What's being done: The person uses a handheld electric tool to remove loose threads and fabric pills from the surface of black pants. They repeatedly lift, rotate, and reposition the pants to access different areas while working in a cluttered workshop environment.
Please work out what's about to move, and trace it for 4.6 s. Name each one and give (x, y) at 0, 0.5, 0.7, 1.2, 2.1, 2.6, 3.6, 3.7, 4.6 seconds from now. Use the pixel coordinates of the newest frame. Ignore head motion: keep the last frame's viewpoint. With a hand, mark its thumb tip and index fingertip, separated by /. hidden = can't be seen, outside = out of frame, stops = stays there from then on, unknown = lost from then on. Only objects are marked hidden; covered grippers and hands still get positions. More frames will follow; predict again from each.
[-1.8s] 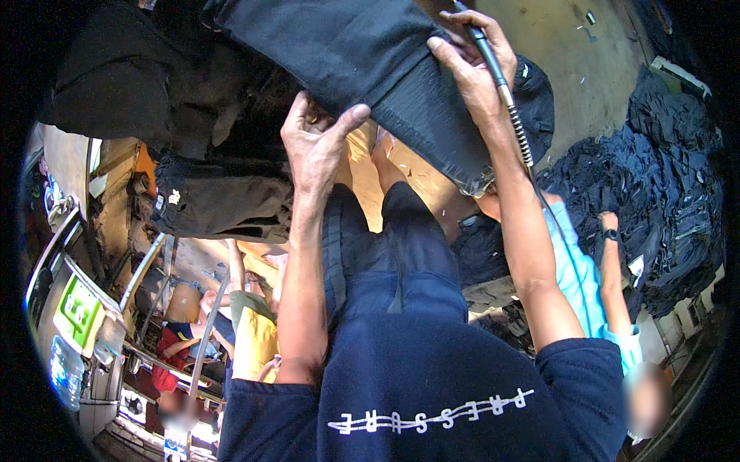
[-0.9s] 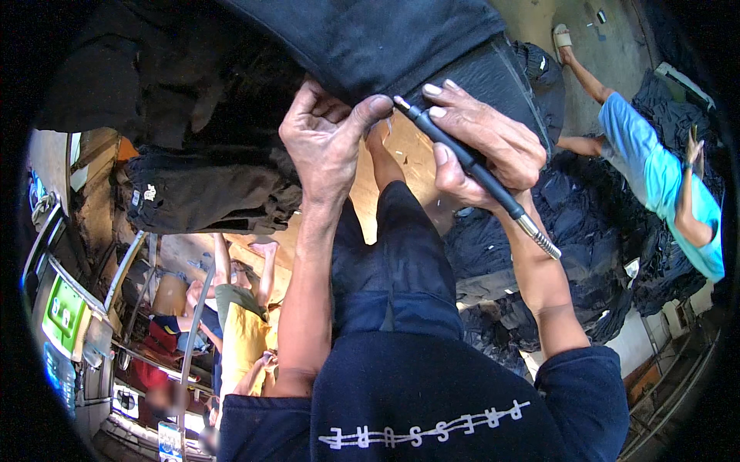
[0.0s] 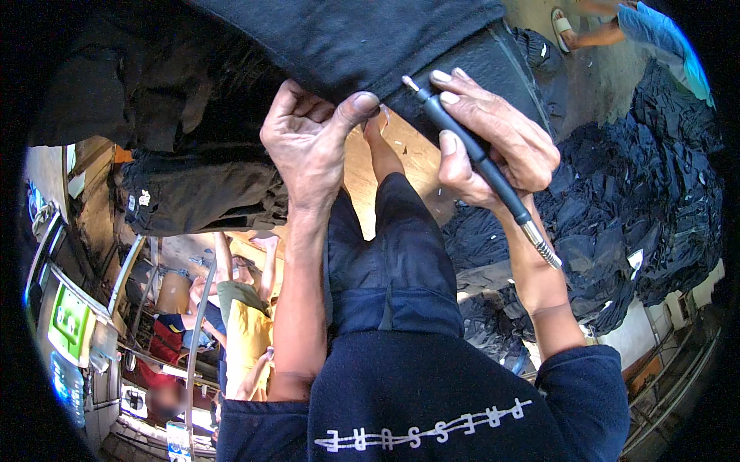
handheld electric rotary tool: (474, 151) (483, 144) (469, 159) (481, 153) (484, 149) (495, 142) (515, 124) (511, 126) (490, 144)
black pants: (364, 40) (357, 38) (353, 36) (353, 24) (348, 31) stops
left hand: (371, 95)/(336, 81) (370, 97)/(333, 72) (367, 97)/(331, 72) (364, 98)/(330, 70) (360, 97)/(327, 68) stops
right hand: (447, 124)/(449, 98) (459, 120)/(457, 84) (443, 131)/(441, 107) (454, 123)/(456, 98) (460, 120)/(460, 94) (468, 112)/(474, 85) (492, 93)/(502, 62) (491, 95)/(498, 66) (463, 117)/(465, 87)

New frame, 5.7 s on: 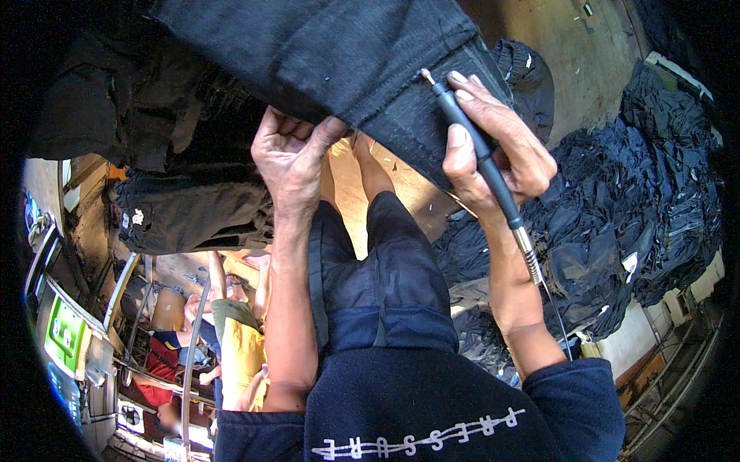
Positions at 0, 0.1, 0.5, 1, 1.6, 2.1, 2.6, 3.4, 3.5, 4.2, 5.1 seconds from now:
handheld electric rotary tool: (480, 151) (480, 149) (522, 135) (492, 84) (525, 157) (554, 241) (544, 280) (515, 310) (516, 312) (502, 328) (530, 245)
black pants: (326, 55) (326, 53) (309, 30) outside (345, 1) (470, 120) (483, 165) (204, 402) (201, 410) (170, 221) (170, 221)
black pants: (528, 81) (528, 81) (528, 81) (528, 81) (528, 81) (528, 81) (528, 81) (528, 81) (528, 81) (528, 81) (547, 125)
left hand: (339, 121)/(305, 88) (339, 121)/(305, 88) (335, 118)/(310, 92) (309, 72)/(283, 100) unknown
right hand: (459, 123)/(462, 89) (460, 119)/(465, 87) (524, 95)/(527, 70) (461, 26)/(494, 19) (528, 122)/(544, 122) (558, 231)/(568, 233) (553, 258)/(560, 261) (503, 289)/(512, 281) (501, 292)/(511, 282) (506, 305)/(509, 293) (537, 226)/(532, 221)

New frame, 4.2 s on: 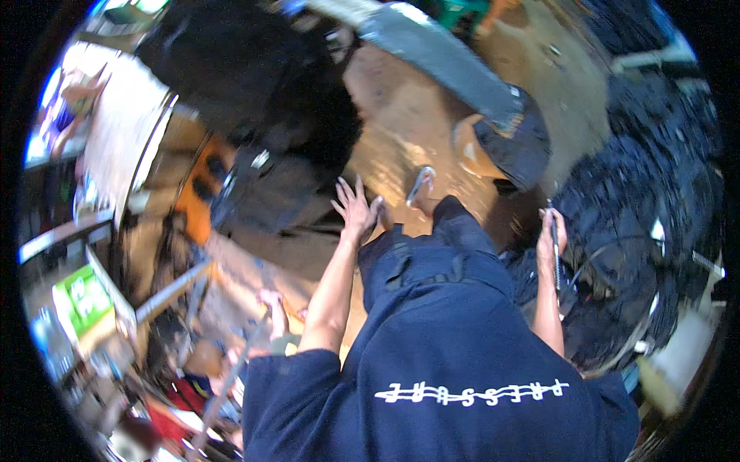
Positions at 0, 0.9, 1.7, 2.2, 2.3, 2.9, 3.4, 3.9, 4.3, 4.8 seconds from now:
handheld electric rotary tool: (555, 240) (553, 196) (525, 153) (524, 107) (496, 76) (483, 77) (493, 76) (446, 41) (416, 31) (414, 32)
black pants: (520, 148) (508, 136) (523, 142) (487, 142) (467, 139) (431, 64) (419, 65) (405, 52) (403, 61) (399, 66)
left hand: (376, 200)/(353, 175) (505, 142)/(487, 129) (504, 185)/(515, 183) (483, 136)/(481, 131) (448, 108)/(450, 103) (405, 53)/(407, 29) (393, 37)/(384, 20) (393, 32)/(386, 6) stops
right hand: (547, 211)/(547, 208) (553, 182)/(549, 184) (516, 156)/(525, 135) (517, 102)/(527, 90) (492, 72)/(500, 56) (456, 66)/(479, 57) (476, 59)/(479, 60) (434, 38)/(436, 29) (406, 28)/(405, 20) (403, 30)/(402, 21)

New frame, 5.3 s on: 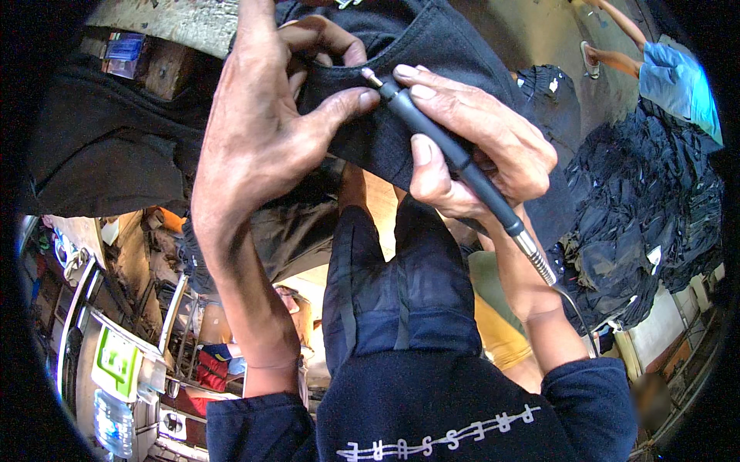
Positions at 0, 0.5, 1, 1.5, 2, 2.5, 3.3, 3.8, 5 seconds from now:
handheld electric rotary tool: (456, 157) (460, 153) (461, 147) (464, 138) (473, 130) (480, 127) (484, 126) (478, 137) (538, 164)
black pants: (393, 133) (397, 126) (392, 122) (389, 112) (397, 107) (399, 104) (402, 101) (395, 108) (445, 116)
left hand: (366, 98)/(327, 4) (375, 96)/outside (369, 97)/(309, 2) (349, 95)/(307, 4) (355, 98)/(313, 10) (356, 103)/(331, 13) (346, 108)/(386, 38) (350, 111)/(371, 44) (374, 91)/(314, 54)
right hand: (422, 126)/(424, 84) (427, 123)/(430, 83) (427, 120)/(432, 78) (428, 118)/(436, 72) (437, 104)/(447, 63) (446, 101)/(458, 63) (455, 92)/(467, 58) (449, 105)/(453, 70) (495, 123)/(539, 107)

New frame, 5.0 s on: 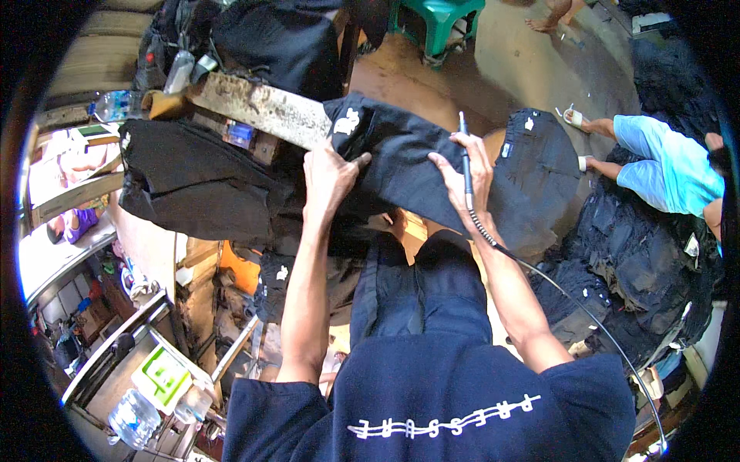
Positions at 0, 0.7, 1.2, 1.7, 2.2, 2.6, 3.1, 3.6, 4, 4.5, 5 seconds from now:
handheld electric rotary tool: (467, 171) (419, 157) (407, 149) (416, 155) (426, 156) (423, 157) (430, 153) (526, 216) (452, 144) (480, 161) (493, 157)
black pants: (402, 159) (376, 157) (371, 157) (377, 160) (382, 160) (382, 160) (386, 160) (407, 155) (366, 153) (396, 154) (390, 156)
left hand: (366, 155)/(339, 141) (373, 111)/(320, 72) (360, 113)/(312, 78) (360, 111)/(315, 79) (359, 111)/(314, 79) (359, 111)/(315, 79) (362, 112)/(319, 77) (340, 140)/(326, 143) (274, 82)/(251, 81) (379, 117)/(349, 81) (389, 130)/(355, 91)
right hand: (432, 156)/(451, 138) (400, 152)/(397, 133) (395, 144)/(386, 127) (404, 149)/(395, 132) (412, 150)/(405, 134) (412, 150)/(403, 133) (414, 141)/(413, 124) (494, 198)/(518, 185) (419, 128)/(438, 112) (450, 156)/(465, 134) (462, 152)/(471, 136)

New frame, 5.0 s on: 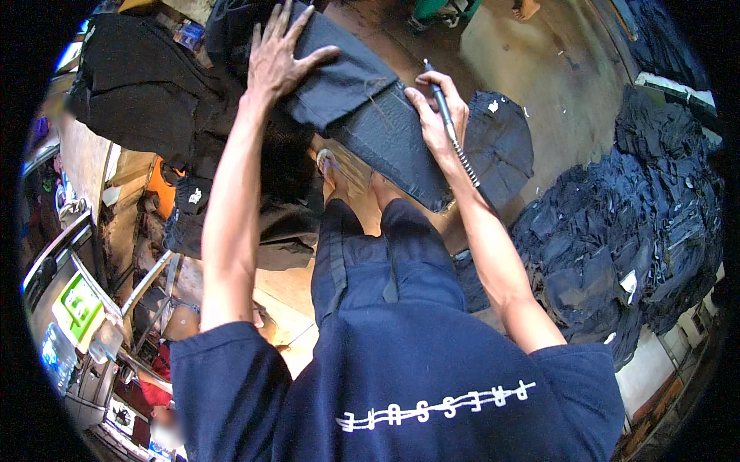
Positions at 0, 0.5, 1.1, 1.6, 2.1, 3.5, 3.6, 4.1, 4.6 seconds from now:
handheld electric rotary tool: (443, 107) (400, 116) (531, 132) (429, 100) (505, 119) (392, 179) (392, 177) (398, 175) (404, 169)
black pants: (330, 79) (291, 40) (306, 49) (304, 65) (319, 74) (353, 117) stops
left hand: (339, 53)/(317, 7) (332, 63)/(310, 38) (331, 61)/(298, 44) (353, 120)/(303, 118) (352, 146)/(332, 134) (346, 152)/(324, 132) stops
right hand: (410, 93)/(425, 81) (371, 101)/(378, 86) (509, 91)/(531, 89) (393, 75)/(402, 65) (479, 89)/(489, 82) (381, 170)/(376, 152) (382, 168)/(377, 151) (387, 165)/(382, 150) (395, 159)/(393, 142)

